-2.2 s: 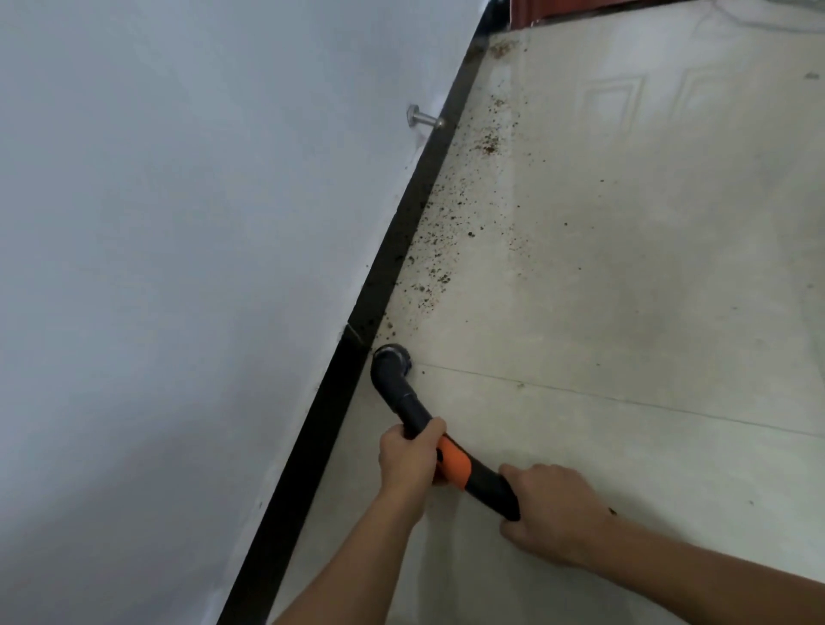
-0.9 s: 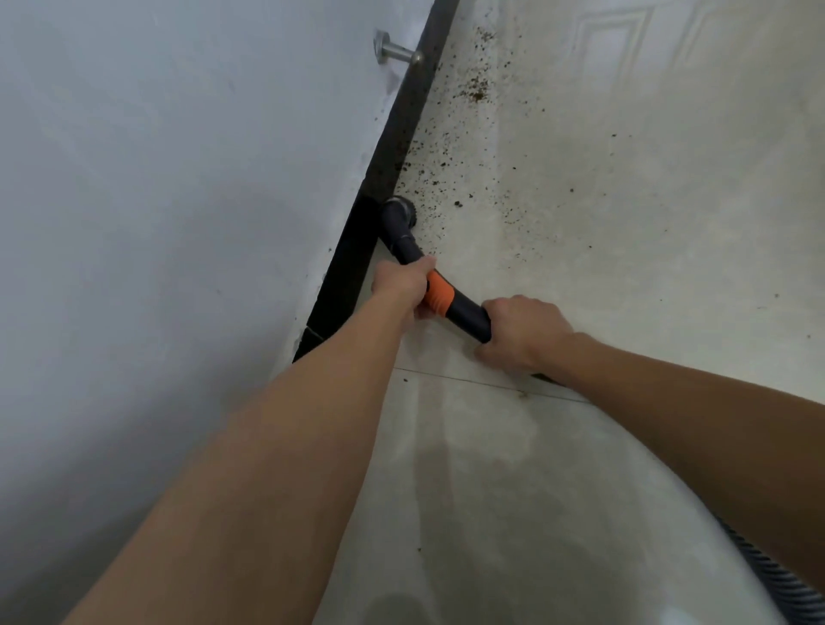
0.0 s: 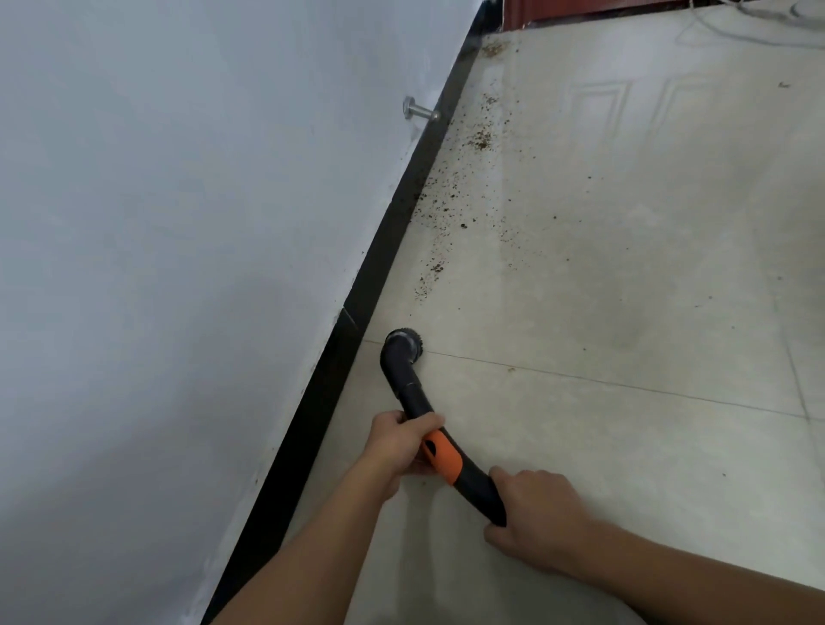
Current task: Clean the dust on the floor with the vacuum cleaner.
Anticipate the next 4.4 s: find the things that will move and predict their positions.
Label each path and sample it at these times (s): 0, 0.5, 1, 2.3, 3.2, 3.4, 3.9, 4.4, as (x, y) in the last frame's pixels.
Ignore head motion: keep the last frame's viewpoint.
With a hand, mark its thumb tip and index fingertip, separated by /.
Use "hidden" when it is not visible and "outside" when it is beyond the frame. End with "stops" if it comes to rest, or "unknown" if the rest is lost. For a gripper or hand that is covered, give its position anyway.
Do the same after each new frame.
black vacuum wand with orange collar and hose: (443, 455) (453, 362) (469, 278) (525, 349) (551, 292) (600, 276) (664, 319) (684, 372)
left hand: (442, 419)/(431, 427) (457, 333)/(441, 342) (475, 254)/(453, 264) (532, 320)/(506, 330) (554, 259)/(532, 268) (608, 245)/(581, 253) (681, 292)/(643, 298) (709, 350)/(683, 348)
right hand: (483, 518)/(491, 487) (485, 416)/(494, 398) (489, 327)/(501, 316) (559, 402)/(561, 387) (563, 339)/(570, 331) (604, 325)/(613, 319) (673, 378)/(697, 378) (678, 440)/(713, 443)

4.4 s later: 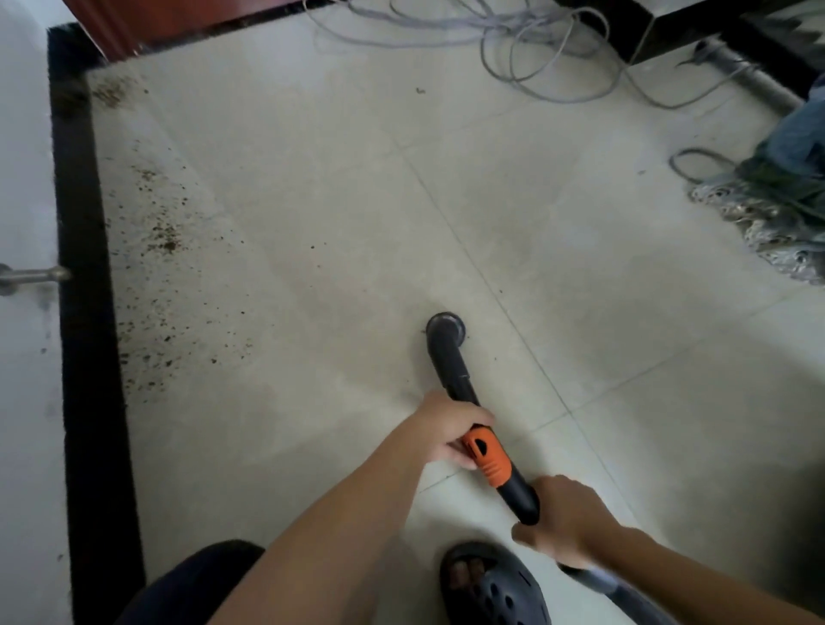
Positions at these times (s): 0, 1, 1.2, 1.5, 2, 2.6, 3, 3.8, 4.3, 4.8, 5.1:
black vacuum wand with orange collar and hose: (489, 455) (583, 466) (530, 494) (448, 404) (371, 285) (392, 304) (339, 364) (273, 358) (212, 388) (246, 405) (240, 360)
left hand: (495, 426)/(476, 426) (595, 432)/(570, 433) (531, 461)/(514, 475) (446, 368)/(428, 382) (365, 246)/(351, 267) (379, 267)/(369, 285) (318, 329)/(306, 347) (255, 327)/(244, 346) (187, 361)/(184, 385) (226, 372)/(218, 396) (228, 329)/(213, 351)
right hand: (516, 531)/(538, 518) (592, 519)/(611, 516) (554, 548)/(570, 538) (469, 450)/(483, 439) (385, 322)/(396, 310) (408, 346)/(415, 336) (362, 404)/(370, 392) (293, 385)/(297, 364) (236, 409)/(237, 384) (264, 427)/(266, 405) (260, 401)/(262, 373)

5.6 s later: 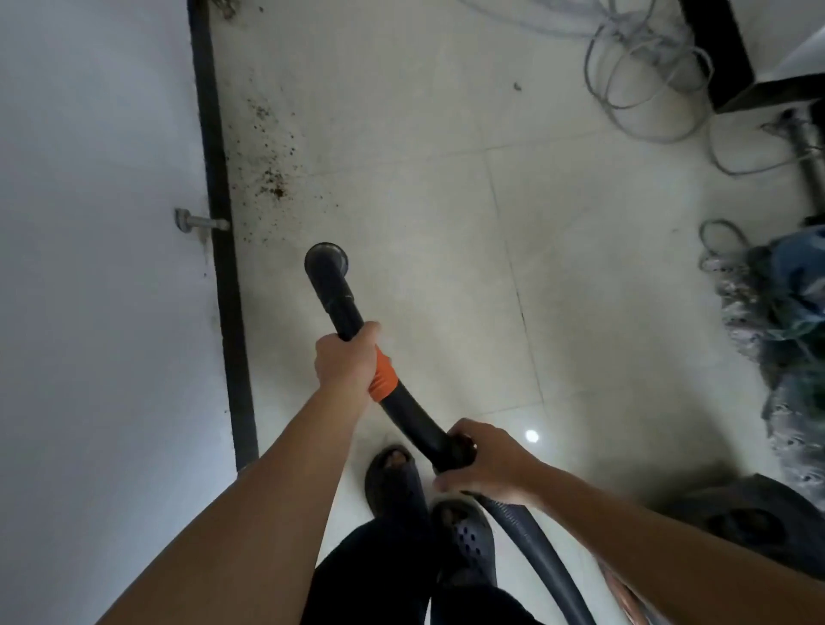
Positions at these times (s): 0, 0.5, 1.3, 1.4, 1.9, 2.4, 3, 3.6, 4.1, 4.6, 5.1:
black vacuum wand with orange collar and hose: (380, 375) (531, 513) outside outside outside outside outside hidden hidden hidden outside
gray vacuum canister with orange knobs: (748, 535) (748, 535) (748, 535) outside outside outside outside outside stops
left hand: (373, 322)/(367, 338) (601, 524)/(565, 528) outside outside outside outside outside unknown
right hand: (434, 488)/(445, 455) outside outside outside outside outside outside outside (708, 449)/(726, 468) (588, 396)/(588, 385) (572, 11)/(549, 58)

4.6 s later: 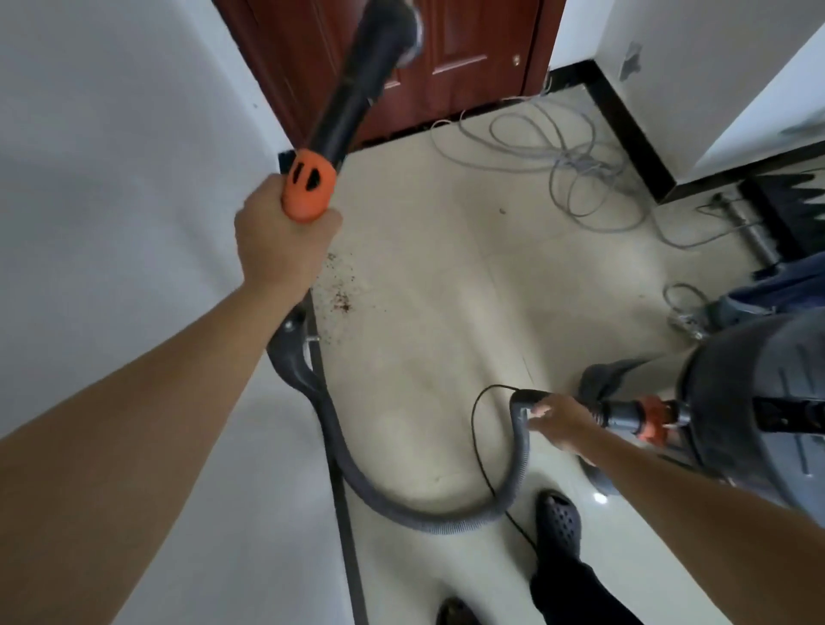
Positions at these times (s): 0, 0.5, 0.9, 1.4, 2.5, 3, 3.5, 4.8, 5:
black vacuum wand with orange collar and hose: (309, 187) (372, 250) (380, 210) (360, 139) (362, 194) (341, 178) (355, 165) (323, 165) (322, 174)
left hand: (334, 213)/(316, 215) (378, 270)/(367, 264) (378, 225)/(368, 216) (341, 191)/(333, 190) (386, 223)/(376, 224) (367, 215)/(353, 215) (371, 209)/(359, 206) (360, 199)/(349, 204) (364, 206)/(354, 211)
right hand: (527, 425)/(531, 420) (479, 265)/(476, 277) (393, 166)/(397, 188) (356, 106)/(363, 120) (354, 199)/(360, 201) (334, 191)/(339, 193) (346, 177)/(350, 181) (320, 180)/(322, 181) (322, 189)/(323, 189)

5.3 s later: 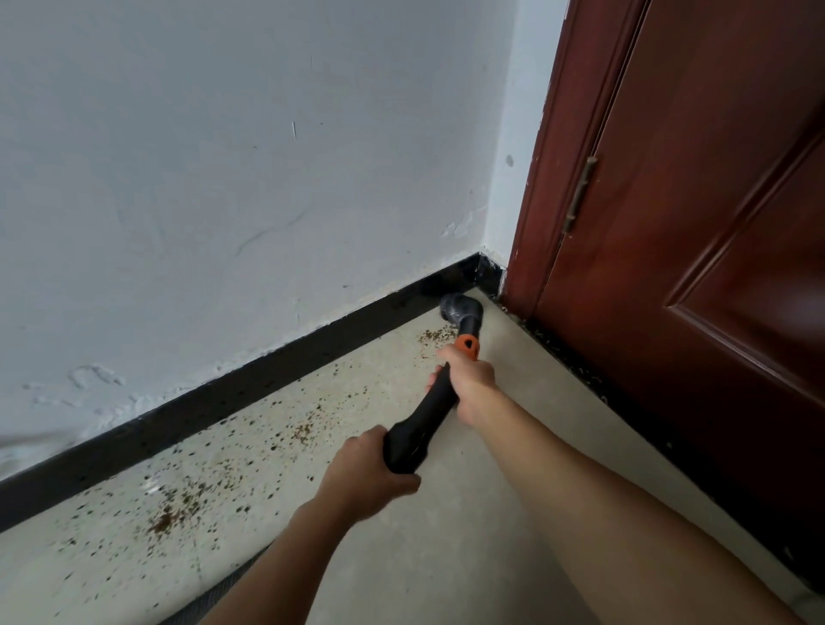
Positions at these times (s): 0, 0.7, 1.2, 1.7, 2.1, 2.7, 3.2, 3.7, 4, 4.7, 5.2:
black vacuum wand with orange collar and hose: (465, 348) (505, 366) (436, 383) (472, 344) (465, 332) (416, 433) (415, 417) (320, 434) (461, 387) (363, 562) (369, 507)
left hand: (417, 480)/(398, 454) (445, 519)/(431, 485) (371, 543)/(365, 500) (387, 442)/(375, 411) (404, 444)/(389, 416) (316, 572)/(323, 525) (327, 551)/(326, 508) outside/(251, 591) (392, 523)/(386, 479) outside (245, 624)/(256, 584)
right hand: (432, 359)/(437, 365) (473, 375)/(479, 383) (403, 394)/(408, 401) (437, 343)/(445, 356) (437, 338)/(446, 344) (377, 434)/(386, 444) (378, 421)/(387, 429) (283, 452)/(301, 454) (429, 389)/(439, 397) (397, 506)/(398, 517) (388, 449)/(383, 470)

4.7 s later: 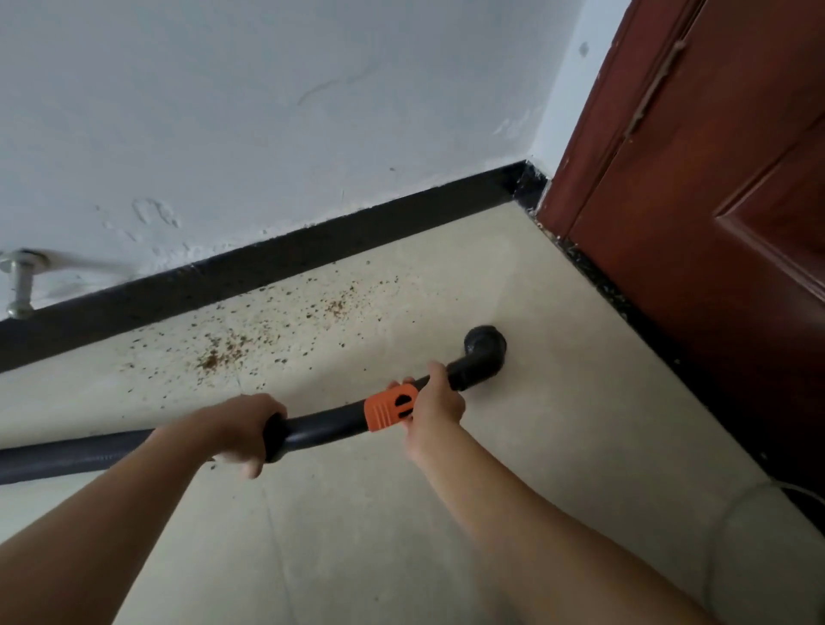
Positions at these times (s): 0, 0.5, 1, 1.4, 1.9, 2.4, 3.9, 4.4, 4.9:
black vacuum wand with orange collar and hose: (391, 406) (402, 362) (379, 373) (334, 358) (354, 321) (377, 301) (416, 379) (413, 380) (382, 294)
left hand: (251, 473)/(275, 446) (291, 433)/(301, 405) (263, 470)/(272, 433) (245, 498)/(251, 465) (293, 453)/(289, 425) (322, 422)/(310, 393) (351, 526)/(345, 483) (398, 561)/(391, 529) (405, 433)/(377, 415)
right hand: (426, 366)/(424, 378) (423, 319)/(415, 337) (400, 329)/(402, 352) (335, 309)/(347, 332) (351, 278)/(361, 298) (369, 262)/(377, 277) (416, 354)/(427, 351) (391, 376)/(399, 375) (369, 305)/(381, 297)

